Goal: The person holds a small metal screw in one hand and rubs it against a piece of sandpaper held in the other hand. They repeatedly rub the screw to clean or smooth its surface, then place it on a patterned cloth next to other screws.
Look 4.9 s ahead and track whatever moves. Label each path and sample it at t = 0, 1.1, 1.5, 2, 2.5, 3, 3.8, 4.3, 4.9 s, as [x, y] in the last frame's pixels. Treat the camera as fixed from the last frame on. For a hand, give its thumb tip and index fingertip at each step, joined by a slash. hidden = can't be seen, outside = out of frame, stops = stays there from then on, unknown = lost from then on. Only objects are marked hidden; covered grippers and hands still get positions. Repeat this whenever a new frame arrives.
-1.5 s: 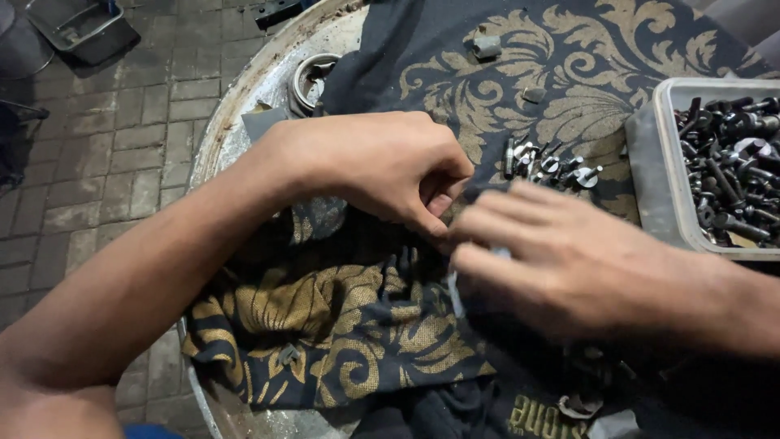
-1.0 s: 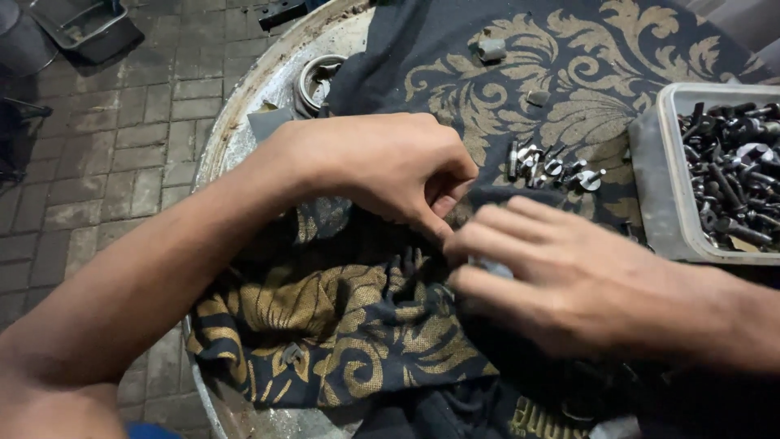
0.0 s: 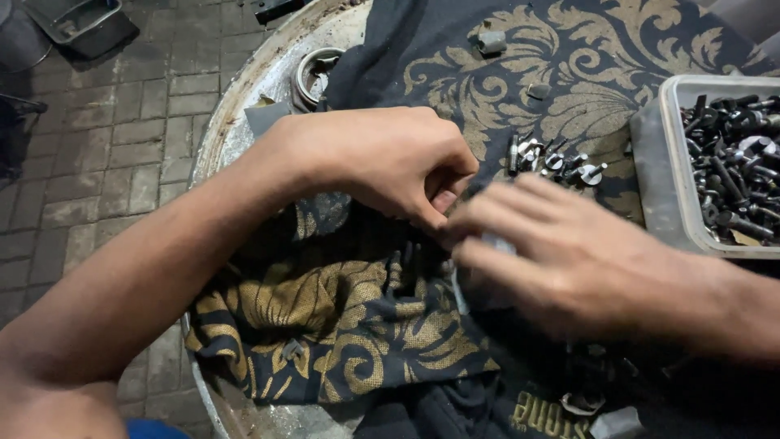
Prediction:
left hand: [439, 221]/[427, 208] [441, 230]/[427, 209] [436, 234]/[423, 207] [446, 247]/[428, 210] [445, 243]/[429, 209] [446, 248]/[429, 206] [449, 255]/[427, 203] [448, 247]/[430, 205] [448, 254]/[430, 207]
right hand: [498, 266]/[460, 249] [482, 288]/[453, 279] [492, 259]/[461, 241] [471, 303]/[468, 286] [467, 307]/[459, 290] [480, 282]/[467, 262] [474, 251]/[485, 230] [474, 276]/[462, 252] [472, 264]/[466, 238]

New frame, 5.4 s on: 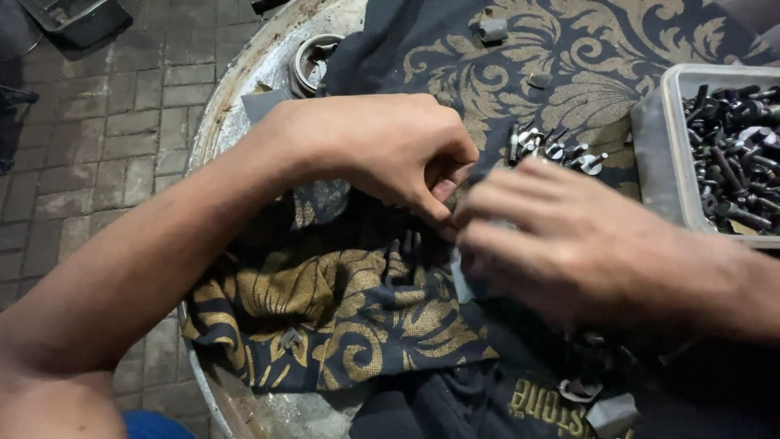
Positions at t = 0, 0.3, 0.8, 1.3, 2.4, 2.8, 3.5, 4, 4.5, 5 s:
left hand: [438, 216]/[425, 188] [449, 233]/[426, 191] [447, 234]/[431, 193] [439, 213]/[427, 194] [449, 239]/[425, 195] [436, 215]/[426, 193] [444, 214]/[427, 195] [437, 218]/[424, 187] [447, 237]/[425, 195] [443, 225]/[428, 195]
right hand: [475, 262]/[470, 251] [490, 260]/[462, 228] [469, 271]/[468, 258] [469, 257]/[472, 244] [478, 240]/[465, 211] [471, 264]/[465, 238] [472, 272]/[464, 248] [483, 256]/[466, 235] [472, 242]/[462, 214] [484, 260]/[461, 236]

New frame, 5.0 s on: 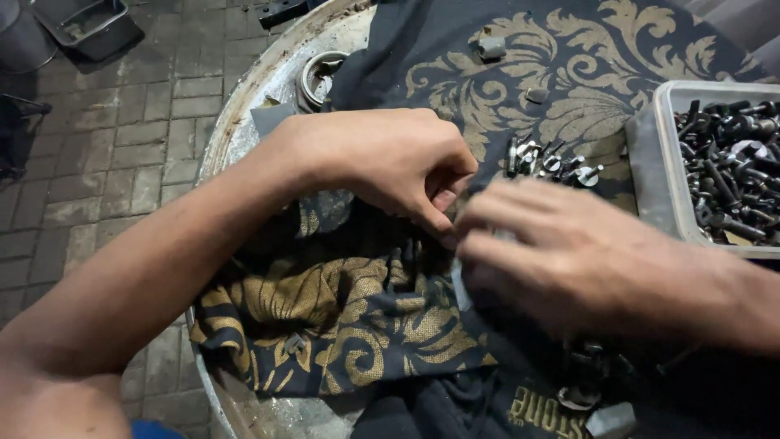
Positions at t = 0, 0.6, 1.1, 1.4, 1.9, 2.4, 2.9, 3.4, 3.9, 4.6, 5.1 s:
small metal screw with flanged head: hidden hidden hidden hidden hidden hidden hidden hidden hidden [503, 270] [526, 229]
left hand: [444, 234]/[430, 206] [448, 247]/[431, 203] [441, 237]/[429, 201] [448, 242]/[430, 204] [444, 238]/[429, 203] [445, 242]/[430, 205] [446, 237]/[431, 205] [446, 246]/[431, 207] [453, 249]/[427, 208] stops
right hand: [484, 268]/[461, 246] [483, 243]/[469, 231] [495, 262]/[455, 240] [472, 263]/[463, 237] [496, 265]/[456, 239] [470, 286]/[467, 265] [470, 267]/[476, 264] [506, 252]/[502, 226] [515, 262]/[504, 237] [507, 266]/[504, 270] [522, 215]/[525, 249]

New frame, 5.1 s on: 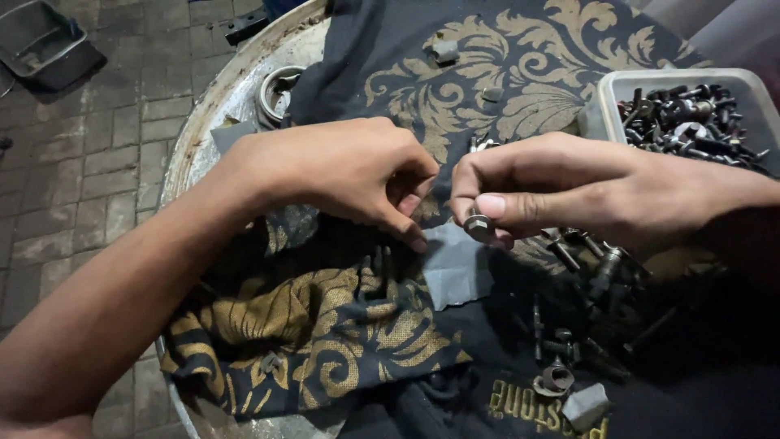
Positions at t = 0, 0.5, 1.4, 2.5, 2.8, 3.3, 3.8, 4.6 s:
small metal screw with flanged head: [479, 226] [476, 158] [543, 140] stops
right hand: [473, 212]/[482, 244] [487, 177]/[496, 180] [547, 125]/[566, 127] [589, 218]/[613, 223] [640, 228]/[652, 233] [604, 213]/[598, 217] [596, 206]/[601, 213] [586, 196]/[612, 210]

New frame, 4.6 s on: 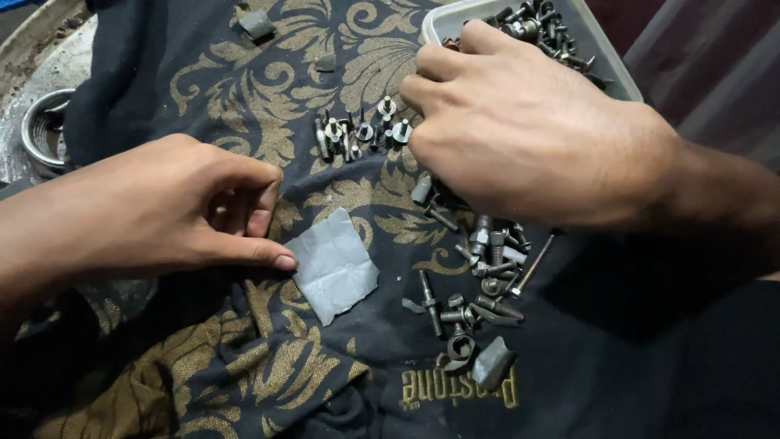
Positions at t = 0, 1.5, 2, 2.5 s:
right hand: [435, 155]/[465, 160] [442, 152]/[465, 148] [451, 149]/[478, 145] [513, 180]/[537, 187]

